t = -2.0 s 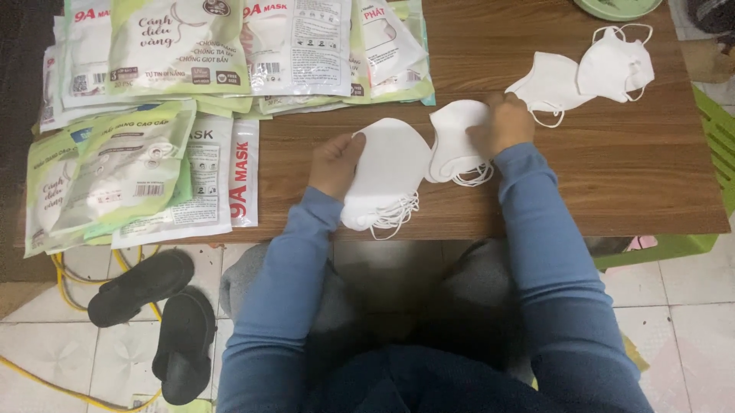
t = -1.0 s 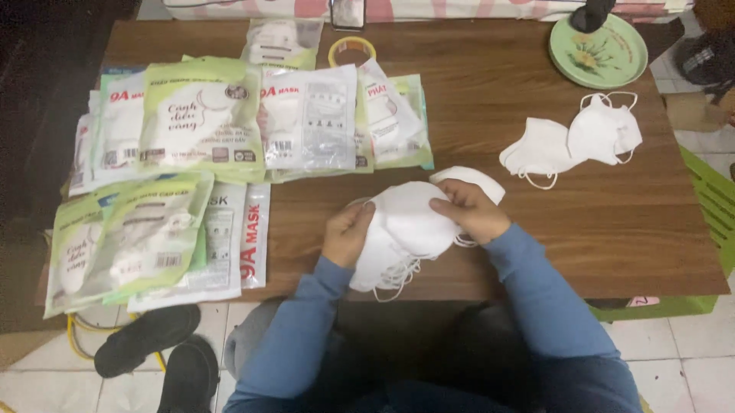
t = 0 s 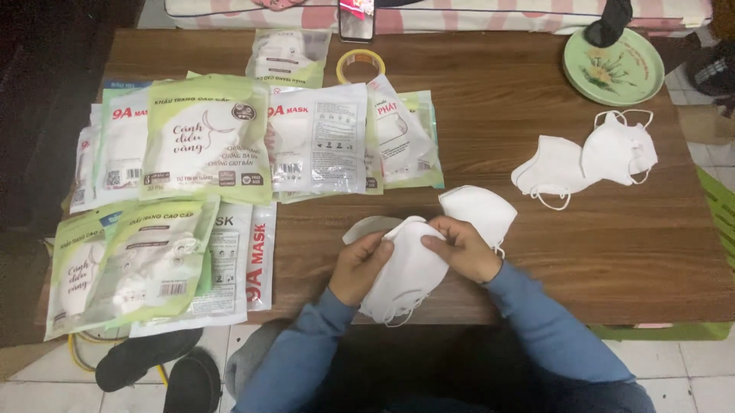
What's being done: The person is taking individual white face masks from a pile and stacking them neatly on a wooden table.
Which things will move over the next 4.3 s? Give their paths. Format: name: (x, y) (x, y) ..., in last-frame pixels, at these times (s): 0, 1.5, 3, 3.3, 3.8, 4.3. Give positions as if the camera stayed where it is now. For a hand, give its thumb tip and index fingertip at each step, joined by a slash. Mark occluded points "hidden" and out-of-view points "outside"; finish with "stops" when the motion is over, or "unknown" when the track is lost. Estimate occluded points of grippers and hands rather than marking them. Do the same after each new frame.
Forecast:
white face mask: (480, 213) (469, 223) (472, 213) (413, 265) hidden hidden
right hand: (425, 240)/(422, 240) (475, 199)/(481, 191) (496, 191)/(507, 185) (422, 239)/(426, 232) (463, 216)/(484, 188) (461, 216)/(484, 192)

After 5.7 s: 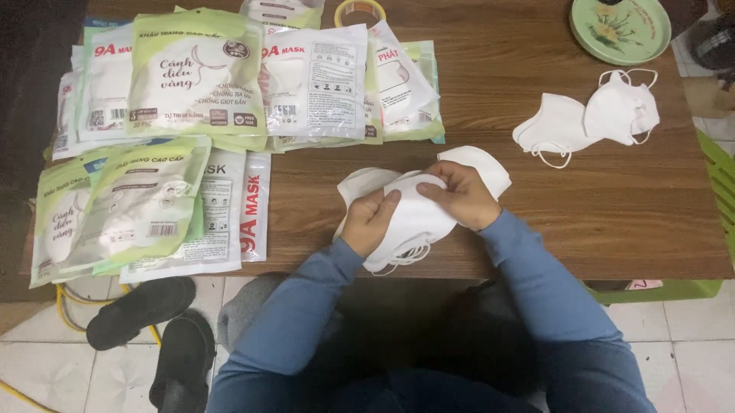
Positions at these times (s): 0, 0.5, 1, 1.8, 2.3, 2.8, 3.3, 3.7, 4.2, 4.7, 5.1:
stack of white face masks: (402, 224) (405, 216) (405, 217) (405, 217) (403, 217) (403, 218) (402, 223) (402, 224) (404, 211) (395, 202) (396, 205)
white face mask: (480, 168) (480, 168) (462, 180) (458, 182) (463, 185) (498, 148) (422, 210) (414, 217) (413, 196) hidden hidden
white face mask: hidden hidden hidden hidden hidden (475, 163) (475, 163) (475, 163) (475, 163) (475, 163) (462, 171)
left hand: (395, 189)/(404, 210) (381, 180)/(392, 188) (385, 185)/(394, 190) (391, 188)/(389, 187) (392, 186)/(388, 188) (390, 186)/(384, 188) (384, 184)/(386, 187) (393, 189)/(399, 195) (395, 191)/(369, 157) (381, 185)/(383, 168) (381, 180)/(383, 170)
right hand: (422, 186)/(423, 183) (466, 176)/(485, 147) (466, 178)/(484, 151) (475, 163)/(483, 145) (476, 161)/(478, 149) (538, 126)/(547, 114) (443, 176)/(444, 162) (424, 179)/(426, 169) (427, 175)/(430, 163) (471, 168)/(490, 146) (466, 173)/(480, 159)

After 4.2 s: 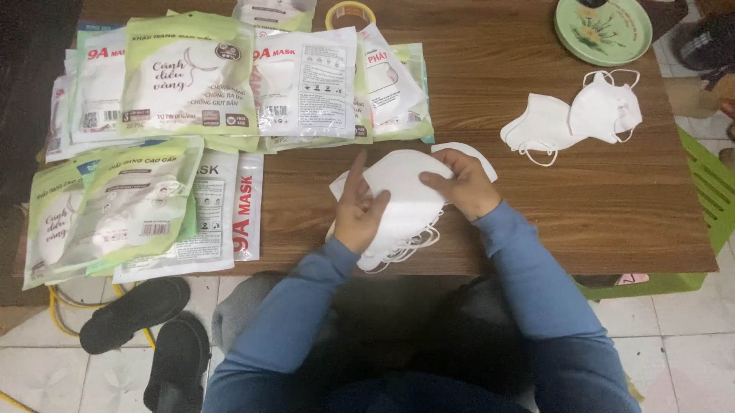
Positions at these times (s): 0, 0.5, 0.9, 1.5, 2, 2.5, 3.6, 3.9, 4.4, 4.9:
stack of white face masks: (399, 212) (389, 204) (391, 207) (389, 218) (339, 159) (380, 190) (397, 203) (391, 209) (403, 206) (398, 206)
pile of white face masks: hidden hidden hidden hidden (381, 224) (454, 211) (491, 181) stops
white face mask: (469, 158) (469, 158) (454, 172) (417, 187) hidden hidden hidden hidden hidden hidden
white face mask: hidden hidden hidden hidden hidden hidden (497, 167) (428, 205) hidden hidden
left hand: (389, 193)/(363, 159) (375, 186)/(378, 170) (375, 182)/(378, 172) (382, 181)/(376, 182) (316, 153)/(323, 157) (353, 176)/(354, 167) (382, 190)/(382, 181) (389, 183)/(385, 182) (385, 182)/(380, 184) (378, 180)/(363, 183)
right hand: (421, 176)/(423, 164) (465, 169)/(483, 147) (460, 175)/(473, 161) (416, 198)/(416, 172) (368, 228)/(366, 200) (437, 222)/(434, 195) (516, 140)/(523, 132) (444, 180)/(447, 169) (490, 167)/(517, 135) (505, 151)/(513, 143)

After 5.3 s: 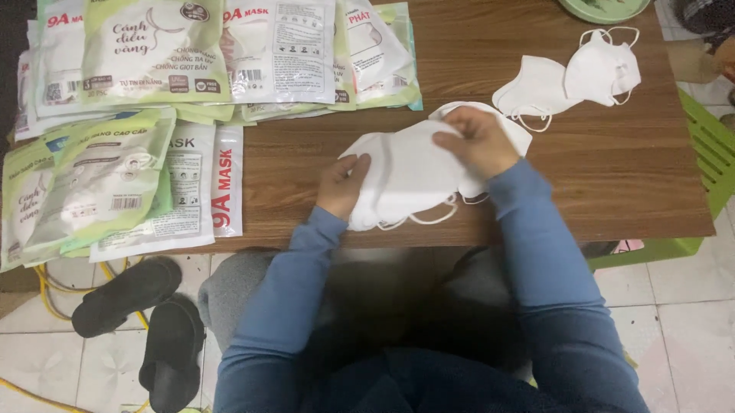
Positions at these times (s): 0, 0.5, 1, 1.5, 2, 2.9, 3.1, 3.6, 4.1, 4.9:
stack of white face masks: (381, 184) (389, 180) (390, 185) (379, 179) (388, 189) (389, 183) (386, 183) (375, 183) (388, 184) (369, 175)
white face mask: hidden hidden (473, 146) (473, 139) (400, 189) hidden hidden hidden hidden hidden
white face mask: hidden hidden hidden hidden (474, 135) (474, 135) (469, 138) (441, 139) (399, 176) hidden
left hand: (365, 151)/(351, 157) (372, 155)/(357, 160) (370, 158)/(354, 163) (359, 153)/(343, 159) (371, 162)/(362, 165) (361, 158)/(360, 162) (363, 156)/(356, 161) (363, 156)/(348, 158) (358, 160)/(358, 155) (349, 151)/(342, 150)
right hand: (437, 140)/(440, 127) (447, 126)/(449, 112) (473, 142)/(498, 110) (495, 112)/(502, 100) (408, 160)/(410, 154) (471, 141)/(497, 106) (485, 126)/(498, 105) (462, 115)/(465, 104) (415, 146)/(416, 145) (475, 135)/(501, 104)

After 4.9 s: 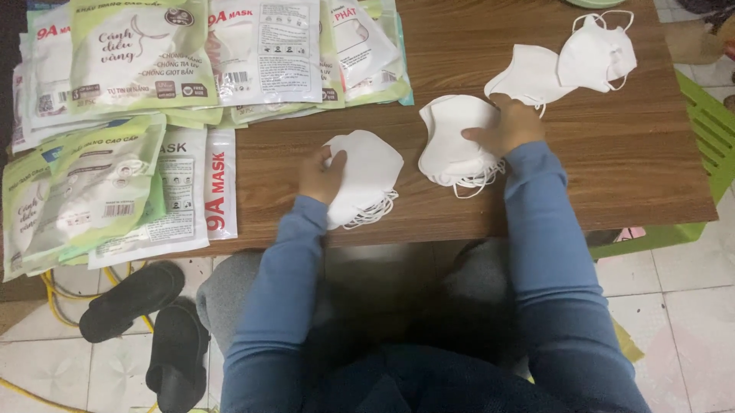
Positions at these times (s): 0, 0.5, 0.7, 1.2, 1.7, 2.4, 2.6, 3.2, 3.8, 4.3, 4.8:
stack of white face masks: (364, 176) (363, 170) (365, 167) (364, 166) (371, 178) (363, 166) (362, 168) (374, 181) (382, 169) (355, 158) (367, 172)
white face mask: (459, 135) (459, 135) (456, 134) (458, 103) (374, 172) hidden hidden hidden hidden hidden hidden
white face mask: hidden hidden hidden hidden (457, 137) (457, 137) (454, 142) (376, 191) (305, 224) hidden hidden
left hand: (343, 152)/(337, 151) (332, 141)/(332, 140) (334, 144)/(337, 141) (334, 146)/(342, 145) (345, 151)/(354, 152) (324, 142)/(335, 138) (324, 143)/(334, 141) (360, 155)/(363, 155) (368, 154)/(369, 128) (328, 146)/(332, 121) (353, 145)/(355, 139)
right hand: (469, 132)/(495, 100) (465, 134)/(493, 108) (469, 133)/(492, 111) (501, 85)/(504, 77) (400, 139)/(399, 135) (455, 143)/(476, 107) (474, 120)/(479, 111) (399, 146)/(398, 140) (401, 132)/(399, 123) (463, 137)/(485, 104) (457, 141)/(478, 100)

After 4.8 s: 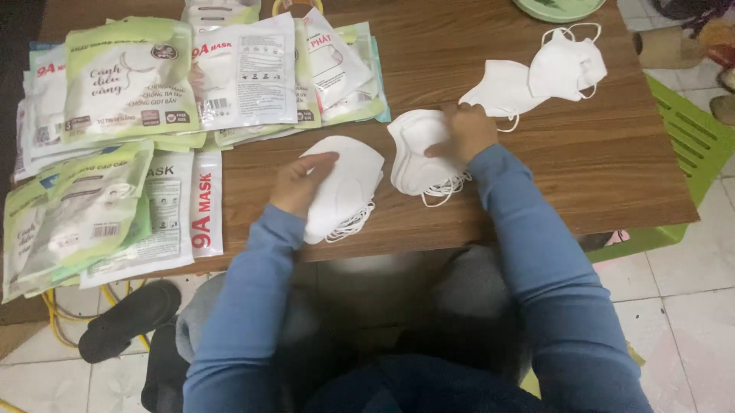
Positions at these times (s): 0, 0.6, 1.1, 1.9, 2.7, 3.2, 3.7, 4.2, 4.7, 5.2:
stack of white face masks: (342, 186) (353, 185) (357, 179) (342, 173) (351, 199) (349, 178) (356, 182) (350, 174) (342, 177) (334, 174)
white face mask: (427, 147) (369, 177) hidden hidden hidden hidden hidden hidden hidden hidden
white face mask: hidden (410, 139) (410, 139) (414, 127) (350, 162) (382, 125) (350, 177) hidden hidden hidden
left hand: (326, 160)/(329, 155) (348, 155)/(344, 156) (335, 158)/(339, 158) (318, 150)/(319, 146) (330, 148)/(346, 150) (329, 156)/(330, 153) (335, 158)/(342, 158) (331, 155)/(331, 122) (329, 166)/(341, 161) (328, 155)/(329, 147)
right hand: (428, 151)/(447, 111) (373, 168)/(374, 144) (436, 144)/(454, 113) (465, 95)/(468, 86) (397, 121)/(403, 117) (442, 96)/(445, 85) (372, 145)/(373, 135) (385, 122)/(379, 105) (429, 148)/(445, 113) (436, 114)/(438, 105)

